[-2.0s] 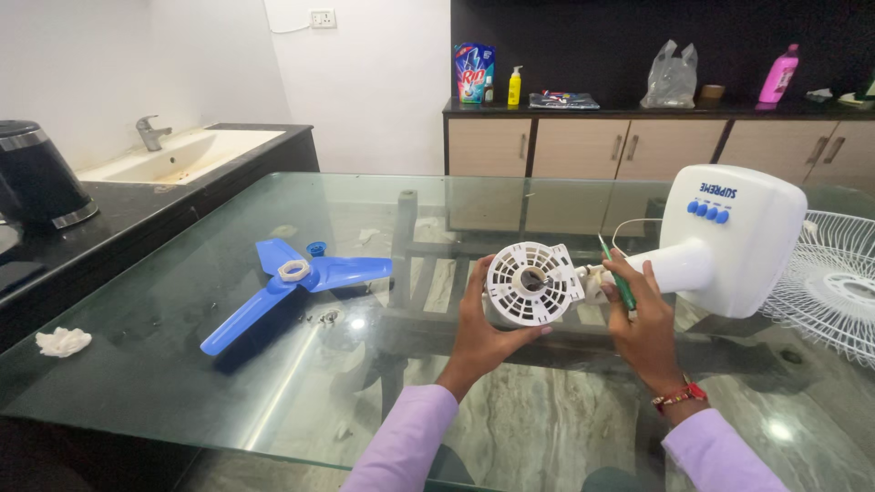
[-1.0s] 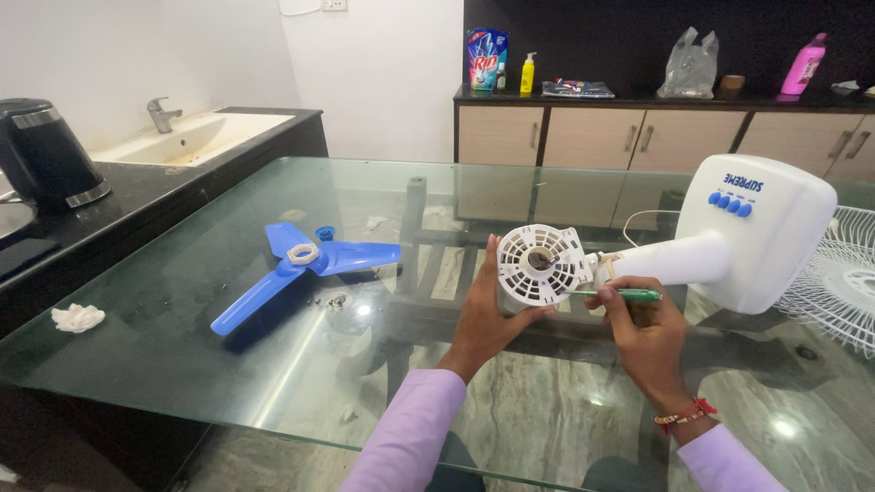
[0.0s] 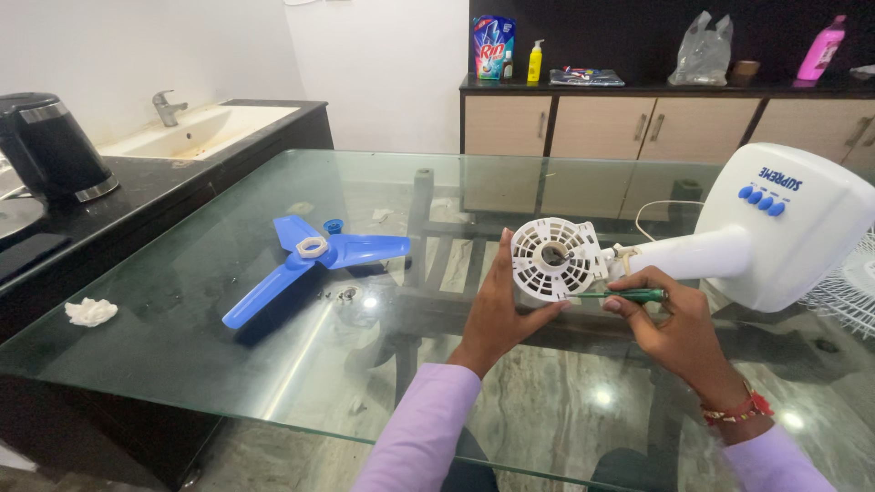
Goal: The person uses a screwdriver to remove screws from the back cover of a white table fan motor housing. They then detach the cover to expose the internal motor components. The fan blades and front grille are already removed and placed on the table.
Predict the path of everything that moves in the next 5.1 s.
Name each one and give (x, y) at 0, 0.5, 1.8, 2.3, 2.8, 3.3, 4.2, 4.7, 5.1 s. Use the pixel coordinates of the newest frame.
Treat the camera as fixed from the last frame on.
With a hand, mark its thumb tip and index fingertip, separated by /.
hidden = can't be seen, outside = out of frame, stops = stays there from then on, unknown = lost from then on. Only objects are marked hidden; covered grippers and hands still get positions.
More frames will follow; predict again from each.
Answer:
green-handled screwdriver: (622, 294) (601, 307) (654, 275) (636, 298) (620, 310) (613, 313) (597, 306) stops
right hand: (612, 302)/(615, 290) (592, 320)/(591, 304) (648, 277)/(645, 260) (637, 295)/(639, 286) (621, 307)/(620, 297) (612, 313)/(615, 302) (606, 322)/(598, 299) (607, 320)/(602, 313) (592, 328)/(593, 327)

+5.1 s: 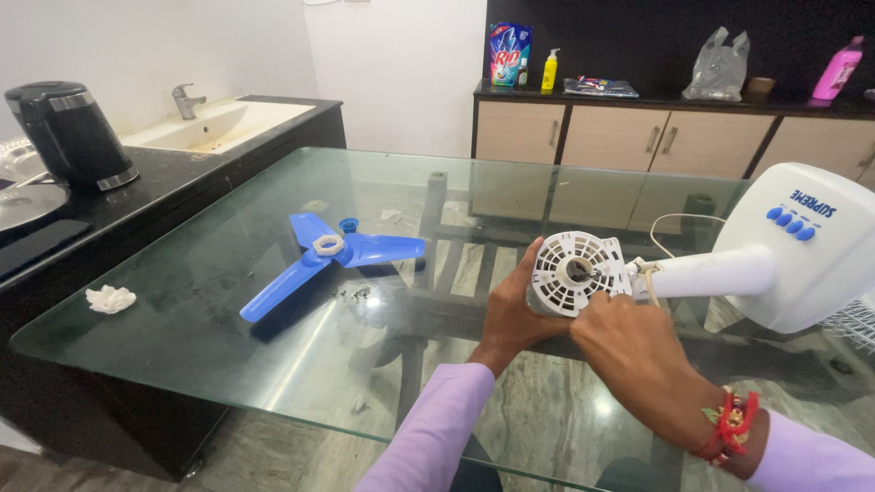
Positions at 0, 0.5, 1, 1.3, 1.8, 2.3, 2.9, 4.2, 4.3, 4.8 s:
green-handled screwdriver: (613, 309) (610, 306) (617, 314) (616, 310) (613, 302) (603, 317) (607, 323) (611, 323) (614, 323) (667, 304)
left hand: (584, 316)/(539, 236) (590, 316)/(538, 235) (590, 319)/(536, 236) (587, 314)/(536, 235) (589, 311)/(531, 234) (587, 324)/(536, 240) (589, 332)/(540, 244) (571, 328)/(559, 258) (574, 329)/(556, 255) (580, 350)/(550, 253)
right hand: (611, 337)/(613, 336) (626, 313)/(617, 300) (631, 325)/(623, 315) (620, 341)/(618, 324) (625, 307)/(615, 298) (613, 324)/(604, 315) (618, 329)/(614, 323) (587, 326)/(576, 330) (592, 324)/(580, 329) (644, 290)/(640, 285)

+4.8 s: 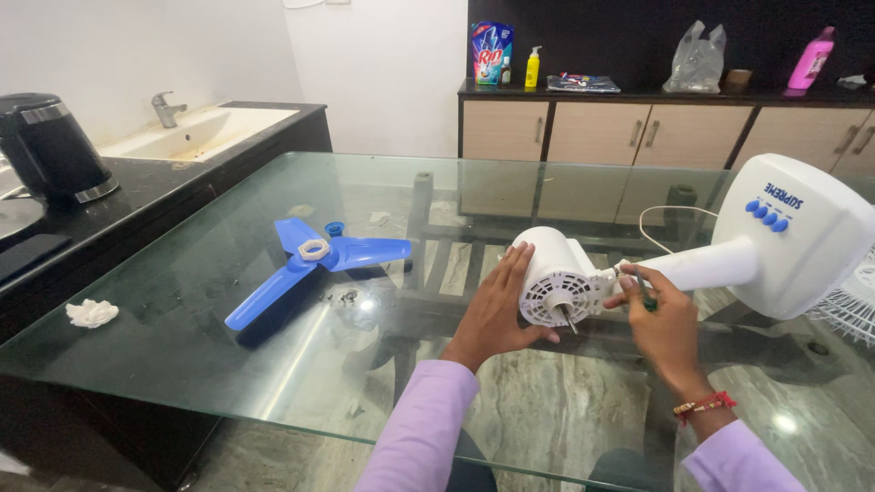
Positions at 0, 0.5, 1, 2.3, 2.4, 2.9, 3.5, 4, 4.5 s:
green-handled screwdriver: (644, 291) (584, 315) (592, 320) (634, 313) (669, 313) (649, 285) (597, 295) hidden hidden
left hand: (560, 340)/(528, 245) (547, 338)/(529, 248) (555, 333)/(534, 244) (579, 313)/(520, 224) (576, 310)/(521, 227) (576, 313)/(523, 226) (573, 312)/(523, 227) stops
right hand: (621, 279)/(617, 274) (556, 311)/(562, 341) (578, 289)/(575, 314) (618, 291)/(623, 257) (642, 288)/(644, 268) (642, 290)/(644, 282) (615, 310)/(604, 292) (602, 305)/(606, 302) (609, 321)/(606, 305)

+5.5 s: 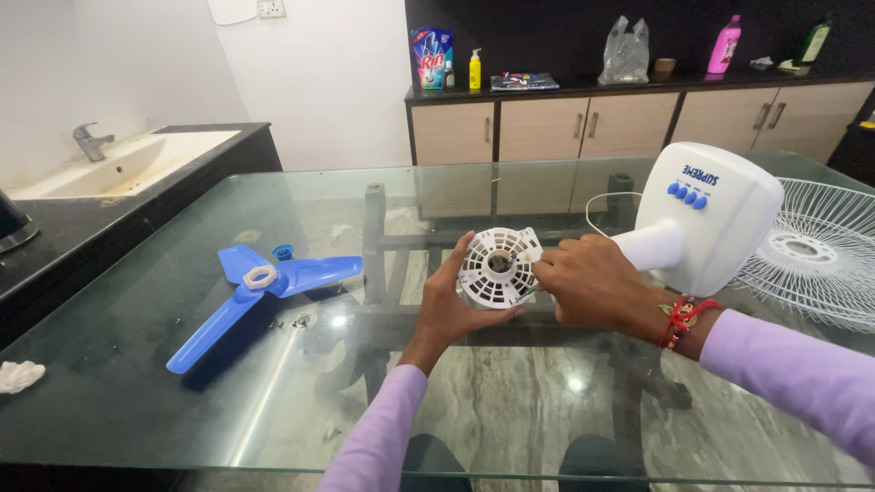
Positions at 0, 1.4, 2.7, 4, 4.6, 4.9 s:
white table fan body: (637, 249) (626, 248) (613, 250) (626, 248) stops
right hand: (559, 293)/(555, 284) (553, 285)/(550, 285) (528, 290)/(525, 263) (559, 279)/(536, 273) (554, 282)/(539, 278) (552, 283)/(542, 280)

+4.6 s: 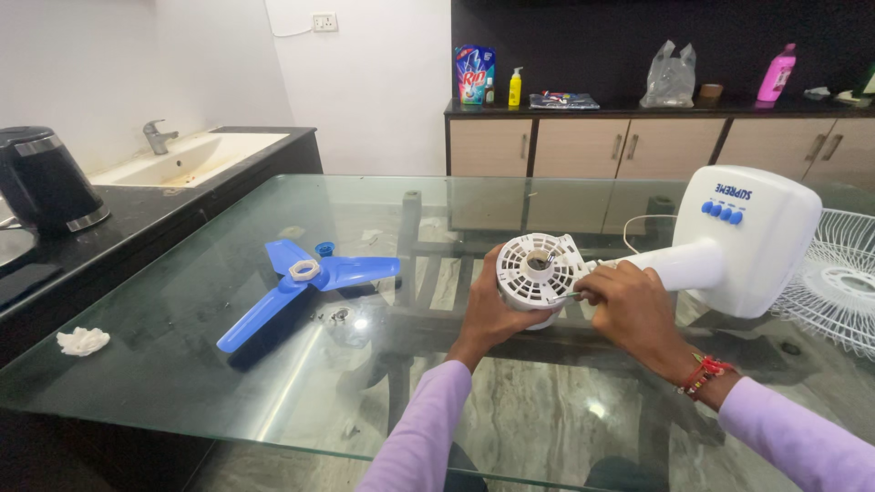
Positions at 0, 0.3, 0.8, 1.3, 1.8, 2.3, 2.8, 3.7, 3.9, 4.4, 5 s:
green-handled screwdriver: (574, 294) (576, 293) (574, 289) (577, 293) (560, 336) (629, 281) (621, 305) (608, 296) (605, 303) (595, 319) (626, 312)
left hand: (555, 309)/(515, 243) (555, 308)/(515, 241) (555, 306)/(515, 241) (556, 305)/(516, 241) (561, 307)/(518, 242) (561, 311)/(514, 242) (564, 309)/(509, 246) (547, 306)/(502, 233) (542, 308)/(501, 233) (576, 296)/(501, 224) (544, 308)/(502, 237)
right hand: (595, 297)/(580, 291) (592, 297)/(583, 293) (604, 290)/(583, 284) (597, 292)/(583, 291) (571, 336)/(559, 335) (616, 286)/(623, 277) (597, 302)/(603, 279) (598, 294)/(582, 255) (581, 295)/(581, 257) (569, 313)/(582, 258) (609, 308)/(619, 272)

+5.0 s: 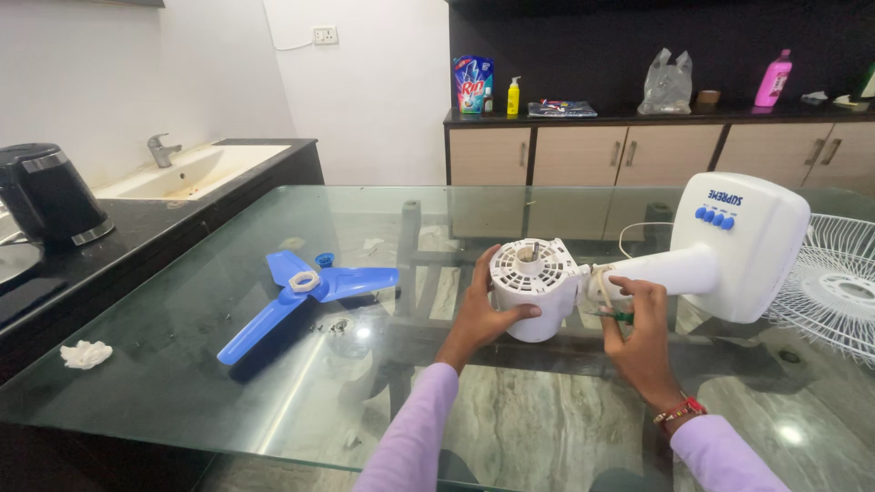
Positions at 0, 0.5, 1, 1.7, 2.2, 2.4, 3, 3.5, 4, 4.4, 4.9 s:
white table fan body: (660, 273) (649, 266) (610, 249) (610, 245) (591, 240) (570, 235) (550, 233) (534, 231) stops
green-handled screwdriver: (619, 316) (606, 325) (611, 313) (625, 324) (591, 339) (596, 329) (611, 320) (621, 318) (631, 315) (648, 288) (601, 285)
left hand: (539, 313)/(498, 243) (552, 318)/(499, 254) (578, 323)/(506, 266) (572, 340)/(525, 255) (570, 332)/(531, 248) (586, 325)/(528, 249) (604, 314)/(519, 256) (595, 310)/(521, 254) (588, 315)/(523, 251) (582, 329)/(530, 244) (574, 314)/(543, 259)
right hand: (603, 312)/(612, 277) (603, 326)/(599, 276) (594, 308)/(591, 268) (612, 309)/(613, 274) (594, 345)/(583, 284) (587, 326)/(581, 285) (595, 314)/(588, 281) (601, 304)/(596, 284) (611, 307)/(625, 283) (643, 295)/(650, 281) (620, 288)/(610, 272)

